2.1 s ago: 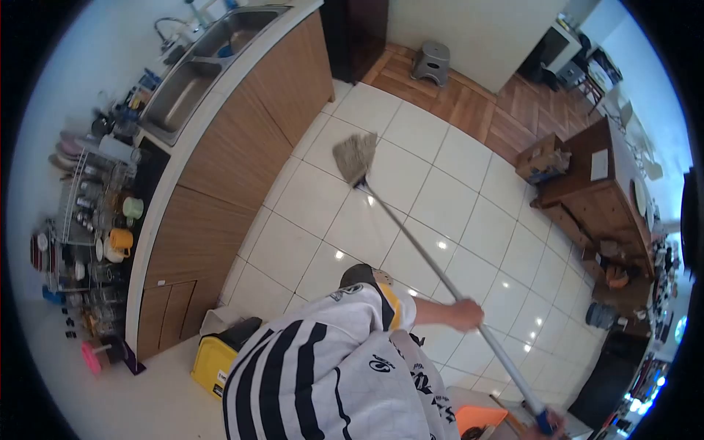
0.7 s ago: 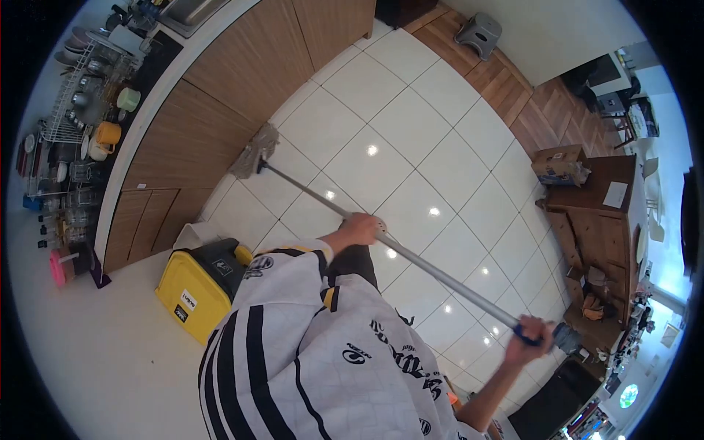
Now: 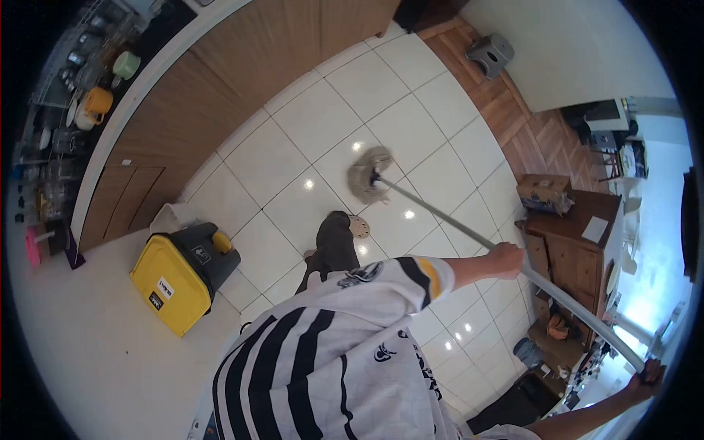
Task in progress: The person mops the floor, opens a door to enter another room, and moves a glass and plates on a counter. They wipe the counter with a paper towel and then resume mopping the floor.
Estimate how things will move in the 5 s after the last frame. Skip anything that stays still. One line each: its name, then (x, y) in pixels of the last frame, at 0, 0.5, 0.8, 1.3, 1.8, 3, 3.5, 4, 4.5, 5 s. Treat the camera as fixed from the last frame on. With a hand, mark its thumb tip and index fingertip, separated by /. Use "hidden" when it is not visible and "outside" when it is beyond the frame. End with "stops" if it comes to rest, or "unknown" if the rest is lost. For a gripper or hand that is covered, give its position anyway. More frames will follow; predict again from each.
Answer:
string mop with gray pole and blue grip: (475, 236) (314, 222) (384, 225) (408, 237) (385, 244) hidden hidden (391, 330) (408, 304) (409, 353)
left hand: (510, 268)/(506, 265) (323, 225)/(323, 222) (434, 252)/(431, 250) (446, 251)/(443, 251) (426, 252)/(427, 250) unknown

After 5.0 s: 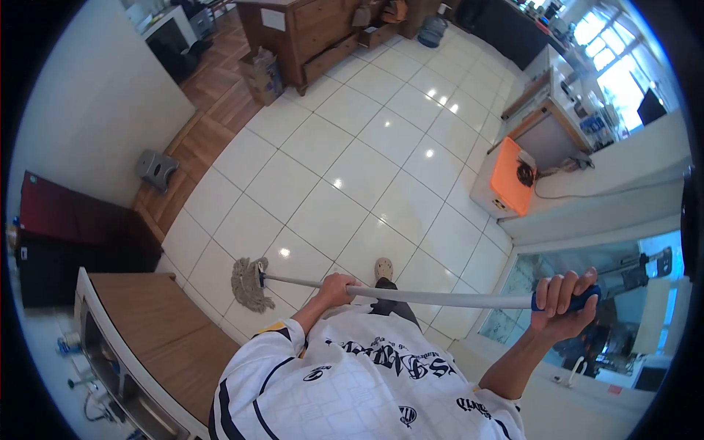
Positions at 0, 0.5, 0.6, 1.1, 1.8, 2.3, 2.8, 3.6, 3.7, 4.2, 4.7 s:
string mop with gray pole and blue grip: (368, 293) (375, 226) (384, 221) (434, 269) (358, 190) (340, 194) (378, 197) (379, 207) (399, 211) (387, 208) (218, 145)
left hand: (361, 287)/(355, 289) (360, 209)/(351, 213) (375, 211)/(362, 212) (429, 283)/(423, 280) (384, 197)/(369, 204) (365, 205)/(354, 209) (416, 228)/(406, 229) (406, 217)/(397, 223) (437, 232)/(434, 234) (463, 242)/(458, 241) (259, 209)/(252, 200)
right hand: (600, 295)/(585, 291) (544, 328)/(531, 329) (535, 326)/(526, 328) (597, 408)/(584, 407) (410, 247)/(406, 251) (382, 261)/(382, 262) (460, 279)/(459, 281) (456, 248)/(450, 247) (495, 260)/(494, 261) (567, 258)/(568, 273) (262, 172)/(263, 170)

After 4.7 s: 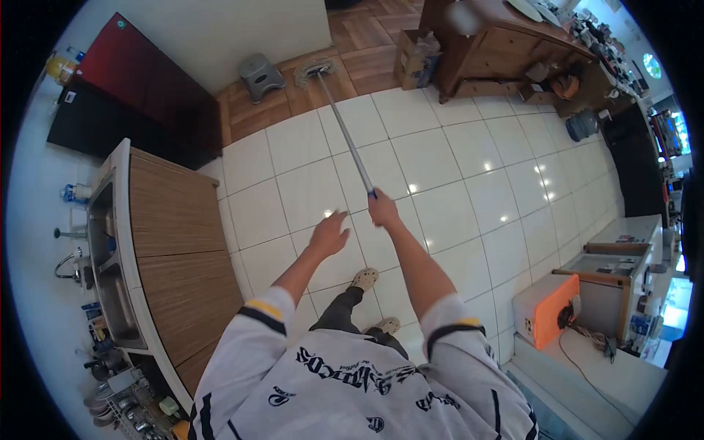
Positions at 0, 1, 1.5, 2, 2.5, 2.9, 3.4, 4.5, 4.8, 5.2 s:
string mop with gray pole and blue grip: (345, 133) (392, 253) (405, 137) (400, 265) (407, 145) (411, 239) (405, 293) (412, 307) (396, 287) (374, 261)
left hand: (347, 233)/(345, 217) (272, 348)/(270, 350) (258, 336)/(258, 337) (274, 353)/(272, 359) (274, 338)/(274, 341) (362, 289)/(359, 290) (294, 307)/(292, 308) (433, 344)/(447, 322) unknown
right hand: (374, 199)/(376, 194) (416, 385)/(420, 390) (428, 210)/(434, 216) (413, 419)/(416, 424) (404, 218)/(412, 216) (443, 380)/(449, 372) (434, 419)/(436, 421) outside/(504, 436) unknown

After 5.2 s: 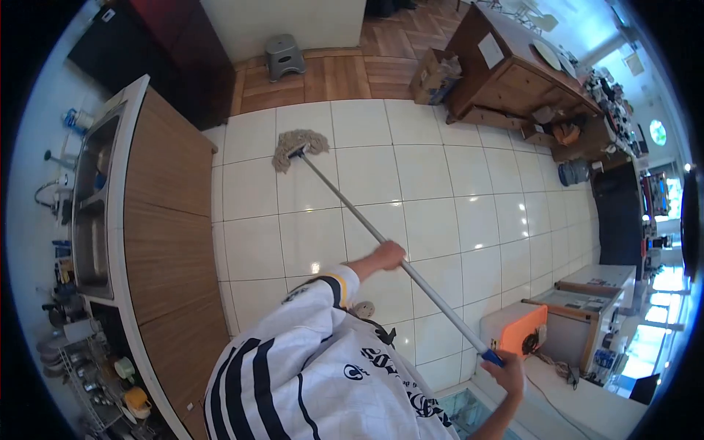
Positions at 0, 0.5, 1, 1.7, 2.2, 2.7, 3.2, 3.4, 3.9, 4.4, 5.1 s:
string mop with gray pole and blue grip: (382, 240) (391, 296) (391, 281) (301, 96) (346, 82) (410, 128) (413, 123) (399, 120) (405, 149) (408, 237) (355, 146)
small gray plastic step stool: (284, 57) (284, 57) (284, 57) (284, 57) (353, 17) (327, 46) stops
left hand: (396, 264)/(395, 262) (400, 308)/(399, 305) (405, 307)/(401, 304) (298, 105)/(294, 104) (340, 88)/(335, 88) (417, 156)/(402, 152) (420, 151)/(407, 148) (403, 143)/(392, 141) (413, 190)/(411, 188) (438, 308)/(434, 306) (368, 184)/(360, 178)
right hand: (484, 368)/(489, 360) (490, 414)/(497, 403) (501, 419)/(506, 409) (351, 159)/(346, 178) (385, 155)/(384, 172) (501, 290)/(505, 299) (482, 269)/(490, 280) (459, 249)/(466, 263) (508, 333)/(516, 326) (524, 419)/(525, 417) (444, 273)/(434, 287)

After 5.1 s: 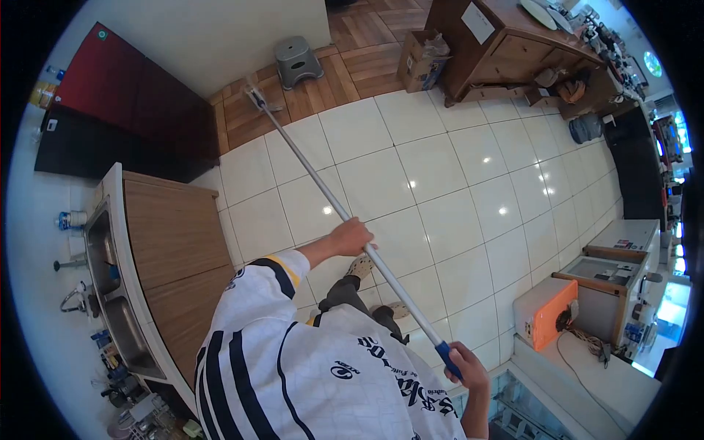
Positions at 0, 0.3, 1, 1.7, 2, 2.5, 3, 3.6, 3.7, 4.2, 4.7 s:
string mop with gray pole and blue grip: (347, 219) (415, 283) (333, 199) (358, 266) (362, 271) (246, 170) (374, 279) (379, 275) (348, 257) (396, 291) (360, 270)
left hand: (371, 249)/(362, 244) (437, 326)/(435, 322) (331, 271)/(328, 254) (278, 319)/(276, 320) (279, 334)/(277, 337) (267, 323)/(269, 326) (377, 286)/(388, 260) (385, 281)/(383, 278) (345, 255)/(344, 251) (418, 306)/(411, 300) (362, 272)/(360, 270)
right hand: (453, 351)/(445, 359) (516, 414)/(521, 415) (405, 282)/(414, 282) (447, 391)/(452, 375) (474, 407)/(480, 403) (285, 229)/(287, 209) (508, 404)/(516, 389) (555, 368)/(547, 367) (509, 341)/(498, 343) (609, 404)/(601, 411) (548, 317)/(540, 329)

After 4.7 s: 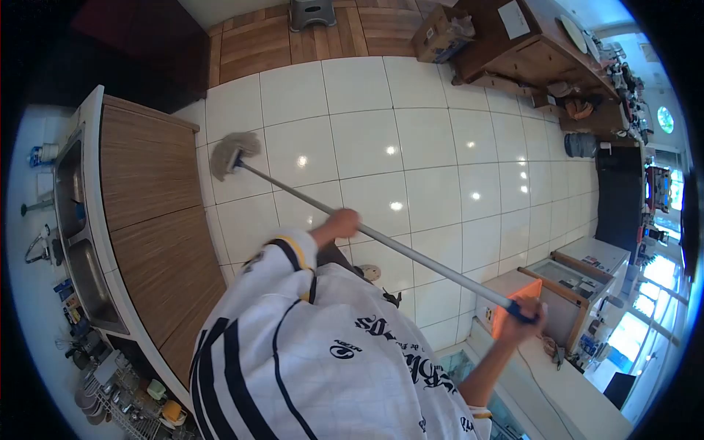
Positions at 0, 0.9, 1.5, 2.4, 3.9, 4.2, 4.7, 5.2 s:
string mop with gray pole and blue grip: (361, 228) (531, 317) (462, 296) (441, 280) (490, 374) (513, 400) (531, 417) (533, 421)
left hand: (354, 230)/(352, 227) (498, 280)/(490, 277) (394, 251)/(388, 245) (366, 233)/(359, 229) (540, 357)/(523, 365) (545, 395)/(536, 396) (545, 415)/(539, 414) (537, 421)/(533, 419)
right hand: (544, 307)/(535, 316) outside/(607, 431) (576, 365)/(569, 363) (529, 338)/(524, 331) (468, 392)/(467, 386) (458, 423)/(458, 418) outside outside

